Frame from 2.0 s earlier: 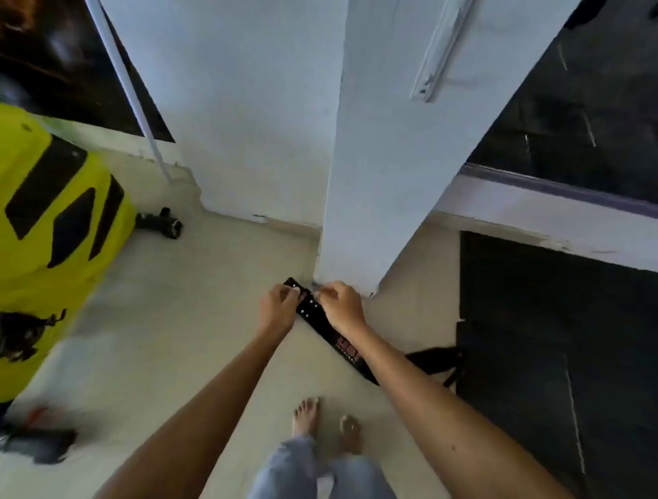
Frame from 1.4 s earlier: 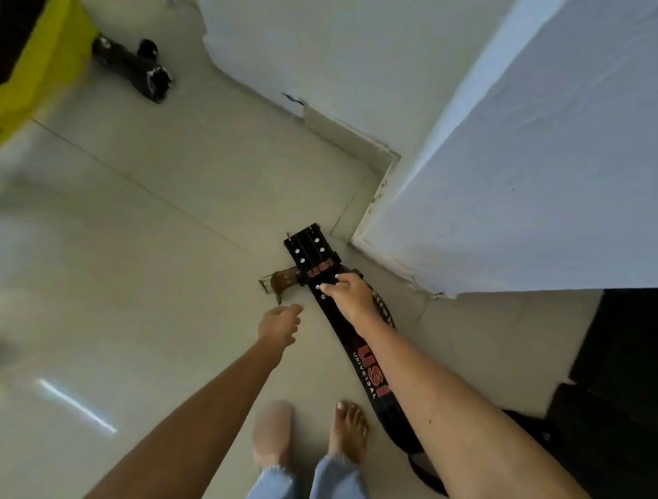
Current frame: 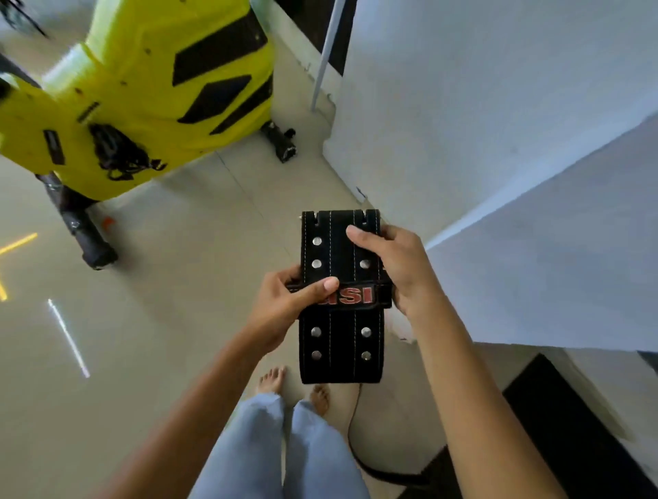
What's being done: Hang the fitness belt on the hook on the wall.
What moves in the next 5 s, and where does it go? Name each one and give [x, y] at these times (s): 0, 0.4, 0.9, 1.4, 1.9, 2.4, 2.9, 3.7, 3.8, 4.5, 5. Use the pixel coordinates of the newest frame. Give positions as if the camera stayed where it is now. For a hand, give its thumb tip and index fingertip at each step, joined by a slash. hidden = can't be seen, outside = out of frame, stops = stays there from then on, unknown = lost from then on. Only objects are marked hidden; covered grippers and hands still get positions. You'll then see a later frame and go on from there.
wide black USI weightlifting belt: [341, 345] [323, 352] [307, 390] [309, 409] [353, 377] [350, 395] [348, 399] [363, 379] [370, 379] hidden hidden
left hand: [334, 286]/[335, 276] [326, 231]/[325, 223] [364, 247]/[358, 241] [346, 303]/[341, 298] [353, 388]/[372, 331] [409, 220]/[404, 199] [377, 461]/[395, 401] [530, 210]/[539, 286] [631, 171]/[618, 269] unknown
right hand: [347, 235]/[348, 234] [323, 345]/[324, 307] [396, 220]/[373, 211] [399, 296]/[386, 283] [467, 286]/[455, 282] [453, 307]/[449, 292] [463, 347]/[459, 347] outside/[621, 341] outside unknown

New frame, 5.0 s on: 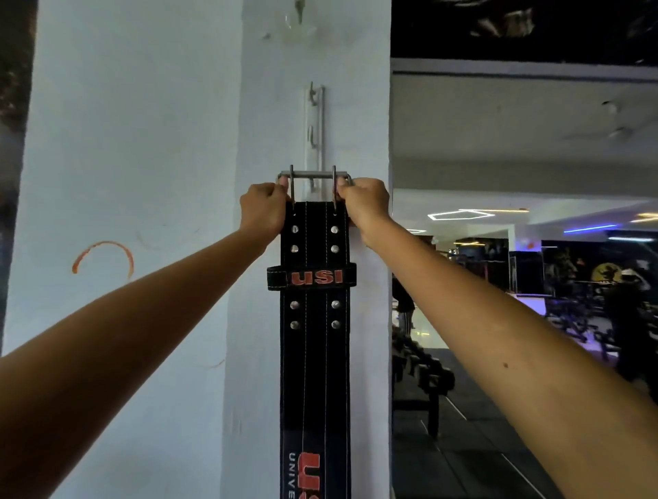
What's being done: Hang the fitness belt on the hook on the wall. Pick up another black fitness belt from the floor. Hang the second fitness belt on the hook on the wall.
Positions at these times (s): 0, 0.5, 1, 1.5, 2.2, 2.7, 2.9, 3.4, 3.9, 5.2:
wide black USI weightlifting belt: [315, 427] [307, 438] [300, 452] stops
left hand: [282, 175]/[291, 205] [282, 180]/[282, 215] [274, 292]/[274, 273] outside outside outside outside outside outside outside
right hand: [340, 180]/[334, 201] [337, 183]/[345, 214] [324, 283]/[334, 259] outside outside outside outside outside outside outside

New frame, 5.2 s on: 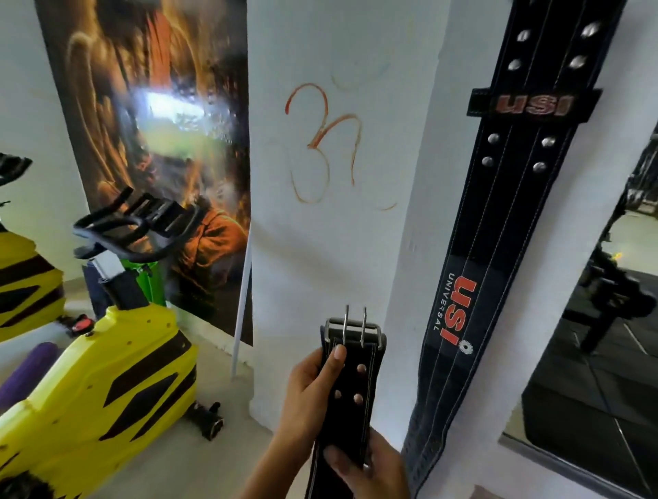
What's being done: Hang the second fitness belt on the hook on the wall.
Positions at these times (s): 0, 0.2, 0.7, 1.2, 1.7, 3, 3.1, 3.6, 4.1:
black Rishi Fitness belt with brown lining: [347, 427] [357, 440] [370, 430] [387, 459] [390, 475] [563, 160] [553, 151] [532, 171] [508, 227]
left hand: [343, 350]/[357, 360] [366, 348]/[376, 347] [377, 450]/[375, 433] [383, 491]/[376, 479] [402, 374]/[377, 313] outside outside outside [536, 58]/[538, 2]
right hand: [321, 455]/[325, 428] [361, 388]/[356, 365] [372, 369]/[368, 357] [390, 377]/[385, 368] [403, 381]/[442, 335] outside outside outside [572, 50]/[589, 21]

